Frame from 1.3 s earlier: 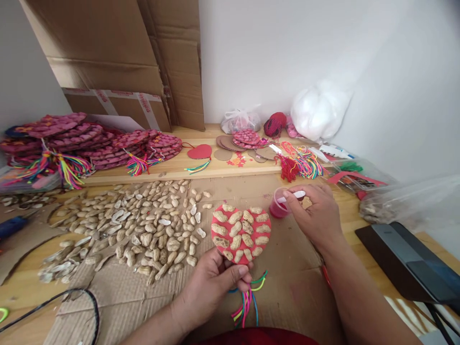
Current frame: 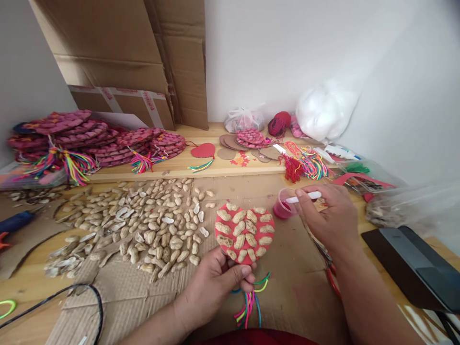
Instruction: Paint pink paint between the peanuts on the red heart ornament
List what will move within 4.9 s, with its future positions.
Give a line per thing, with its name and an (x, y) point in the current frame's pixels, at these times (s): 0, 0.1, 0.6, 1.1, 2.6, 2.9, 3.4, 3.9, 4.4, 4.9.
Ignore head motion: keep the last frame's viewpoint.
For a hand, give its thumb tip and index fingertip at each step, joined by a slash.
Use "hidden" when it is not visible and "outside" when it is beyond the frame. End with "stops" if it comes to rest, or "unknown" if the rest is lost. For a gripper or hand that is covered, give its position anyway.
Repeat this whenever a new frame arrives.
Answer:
white paint pen with pink tip: (303, 197) (307, 197) (319, 196) (300, 220) (292, 224) (296, 222) (299, 221) (304, 221) (314, 222) (313, 223)
right hand: (299, 192)/(300, 194) (302, 191)/(304, 195) (319, 191)/(319, 191) (297, 218)/(295, 215) (285, 222)/(286, 222) (290, 221)/(290, 220) (293, 219)/(293, 218) (300, 218)/(300, 220) (309, 217)/(310, 222) (308, 219)/(309, 223)

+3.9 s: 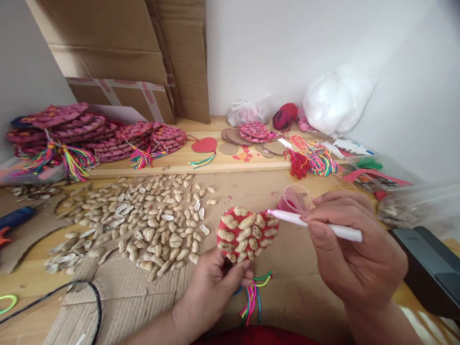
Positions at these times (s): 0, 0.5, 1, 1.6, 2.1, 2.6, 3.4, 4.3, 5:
red heart ornament with peanut shells and tassel: (247, 235) (246, 235) (245, 233) (242, 229) (242, 228) (241, 228) (242, 232) (242, 235) (243, 238)
white paint pen with pink tip: (314, 223) (327, 225) (325, 227) (309, 222) (308, 220) (302, 220) (312, 225) (327, 224) (334, 224)
left hand: (254, 259)/(249, 269) (252, 259)/(249, 270) (253, 258)/(248, 267) (252, 258)/(246, 263) (254, 256)/(245, 260) (254, 257)/(245, 261) (248, 256)/(247, 266) (245, 255)/(246, 265) (244, 259)/(248, 268)
right hand: (309, 220)/(310, 222) (320, 219)/(322, 225) (319, 222)/(321, 227) (303, 223)/(303, 224) (301, 218)/(300, 220) (300, 219)/(300, 220) (310, 224)/(308, 226) (325, 219)/(322, 224) (335, 219)/(333, 223)

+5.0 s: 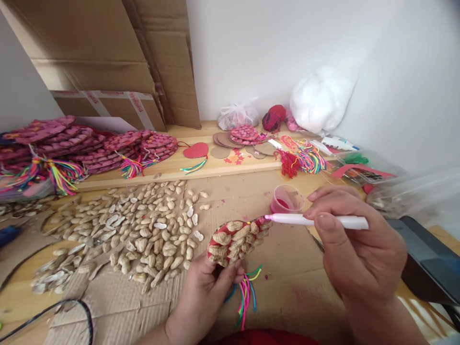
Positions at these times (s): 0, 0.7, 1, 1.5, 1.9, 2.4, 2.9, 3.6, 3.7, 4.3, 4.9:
red heart ornament with peanut shells and tassel: (237, 241) (237, 247) (236, 250) (236, 249) (234, 245) (227, 232) (226, 231) (226, 230) (227, 230) (230, 231) (236, 235)
white paint pen with pink tip: (316, 220) (330, 222) (331, 225) (338, 224) (334, 223) (326, 194) (297, 195) (294, 196) (294, 196) (310, 194) (304, 212)
left hand: (239, 262)/(242, 271) (237, 263)/(242, 276) (235, 265)/(242, 273) (236, 266)/(241, 273) (238, 265)/(241, 273) (244, 260)/(236, 263) (243, 260)/(237, 262) (244, 258)/(237, 261) (244, 258)/(238, 261) (240, 259)/(238, 267) (241, 264)/(237, 268)
right hand: (317, 216)/(315, 220) (333, 212)/(330, 223) (335, 216)/(331, 227) (340, 211)/(338, 224) (337, 212)/(332, 221) (326, 187)/(325, 189) (293, 189)/(294, 192) (289, 191)/(288, 191) (289, 191)/(288, 192) (309, 186)/(310, 188) (304, 211)/(300, 210)

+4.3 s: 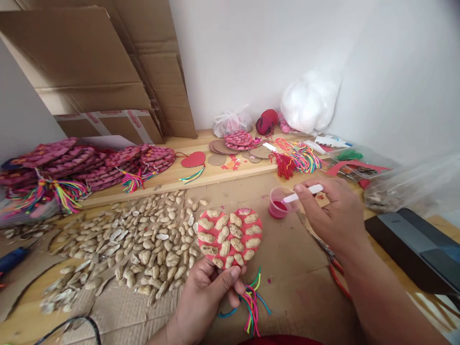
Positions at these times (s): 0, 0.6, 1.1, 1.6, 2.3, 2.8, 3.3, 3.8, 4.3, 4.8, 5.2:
red heart ornament with peanut shells and tassel: (229, 237) (235, 240) (237, 241) (238, 242) (239, 243) (237, 243) (235, 241) (234, 240) (233, 239) (231, 240) (232, 246)
white paint pen with pink tip: (303, 195) (294, 213) (295, 211) (294, 214) (294, 215) (299, 213) (298, 216) (293, 219) (291, 220) (302, 218) (304, 225)
left hand: (240, 264)/(239, 272) (241, 269)/(238, 273) (241, 273)/(240, 278) (242, 272)/(241, 277) (245, 273)/(242, 276) (245, 272)/(243, 279) (243, 270)/(243, 279) (246, 266)/(241, 276) (246, 265)/(240, 275) (245, 265)/(239, 280) (239, 264)/(241, 283)
right hand: (300, 187)/(302, 189) (295, 212)/(290, 212) (295, 210)/(291, 212) (293, 212)/(289, 214) (295, 212)/(291, 214) (299, 210)/(293, 214) (297, 214)/(293, 217) (291, 218)/(288, 221) (287, 221)/(285, 223) (302, 215)/(297, 218) (304, 223)/(299, 226)

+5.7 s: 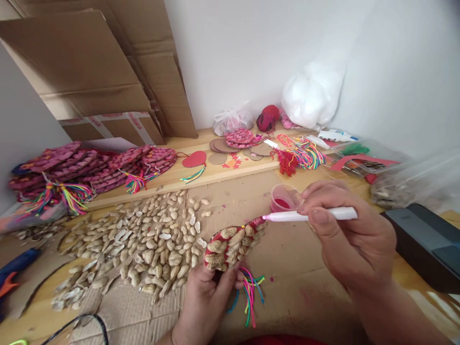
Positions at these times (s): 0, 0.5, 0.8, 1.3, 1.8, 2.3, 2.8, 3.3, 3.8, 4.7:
red heart ornament with peanut shells and tassel: (234, 246) (230, 238) (232, 237) (232, 238) (236, 239) (238, 241) stops
white paint pen with pink tip: (310, 215) (324, 190) (303, 192) (295, 194) (303, 190) (320, 207) (316, 210) stops
left hand: (242, 263)/(243, 267) (246, 262)/(242, 278) (247, 263)/(242, 278) (246, 265)/(241, 275) (249, 267)/(243, 275) (245, 270)/(243, 278) (247, 272)/(242, 281) (246, 270)/(240, 281) (247, 270)/(240, 282) (243, 271)/(241, 279)
right hand: (309, 212)/(308, 214) (320, 185)/(320, 185) (297, 186)/(299, 189) (288, 189)/(291, 191) (299, 184)/(301, 185) (334, 197)/(322, 204) (330, 201)/(319, 206) stops

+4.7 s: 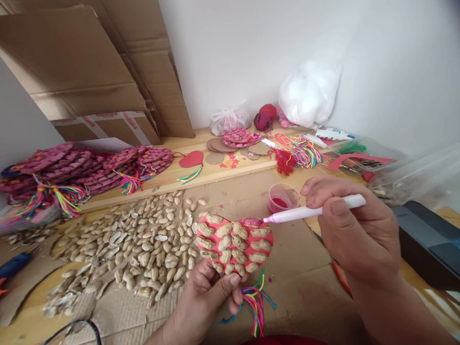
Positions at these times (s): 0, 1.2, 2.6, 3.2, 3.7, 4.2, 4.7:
red heart ornament with peanut shells and tassel: (234, 244) (226, 251) (224, 243) (232, 243) stops
left hand: (240, 272)/(239, 280) (233, 262)/(236, 274) (240, 264)/(238, 281) (240, 272)/(239, 284) stops

